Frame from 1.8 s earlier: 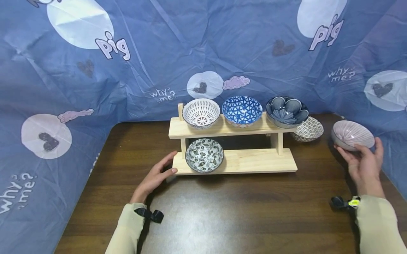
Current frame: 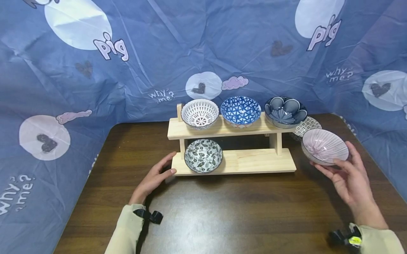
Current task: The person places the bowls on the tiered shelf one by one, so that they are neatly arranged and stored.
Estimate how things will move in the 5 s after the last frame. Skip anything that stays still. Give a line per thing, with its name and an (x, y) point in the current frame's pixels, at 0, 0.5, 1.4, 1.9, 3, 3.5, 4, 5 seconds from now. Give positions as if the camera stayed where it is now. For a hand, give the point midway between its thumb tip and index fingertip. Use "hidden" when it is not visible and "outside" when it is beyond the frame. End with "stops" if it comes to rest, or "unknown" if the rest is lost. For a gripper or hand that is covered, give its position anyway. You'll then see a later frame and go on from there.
pink striped bowl: (325, 147) (308, 150) (274, 152) (260, 153) (247, 154) stops
right hand: (330, 149) (315, 152) (281, 150) (267, 150) (255, 151) (253, 151) (253, 151) (269, 150)

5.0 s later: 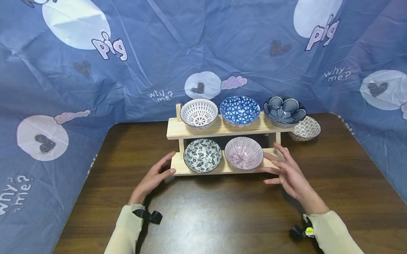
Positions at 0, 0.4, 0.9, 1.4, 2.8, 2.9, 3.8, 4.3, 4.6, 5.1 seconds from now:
right hand: (268, 150) (284, 149) (302, 146) (309, 142) (304, 130) (303, 129) (306, 129) (307, 130) (309, 131) (313, 131)

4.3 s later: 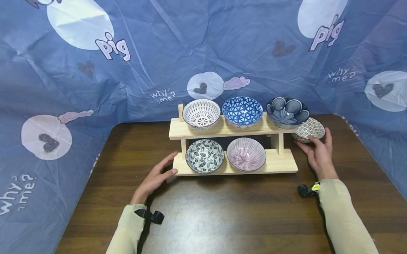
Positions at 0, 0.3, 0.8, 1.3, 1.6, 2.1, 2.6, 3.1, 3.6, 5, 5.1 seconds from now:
gray and white lattice-patterned bowl: (309, 131) (311, 130) (315, 132) (318, 132) (321, 133) (324, 136) (326, 139) (327, 143) (325, 146) (305, 153) (303, 153)
right hand: (310, 131) (312, 132) (317, 132) (322, 135) (325, 136) (329, 137) (331, 141) (333, 144) (331, 146) (312, 152) (310, 152)

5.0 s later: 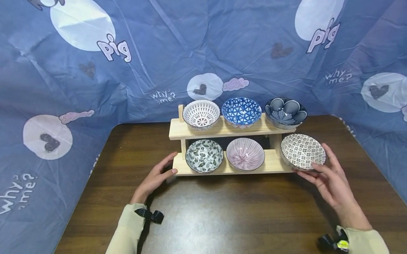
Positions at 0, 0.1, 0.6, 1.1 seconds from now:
gray and white lattice-patterned bowl: (303, 152) (301, 152) (293, 155) (290, 155)
right hand: (310, 152) (308, 152) (300, 153) (296, 154)

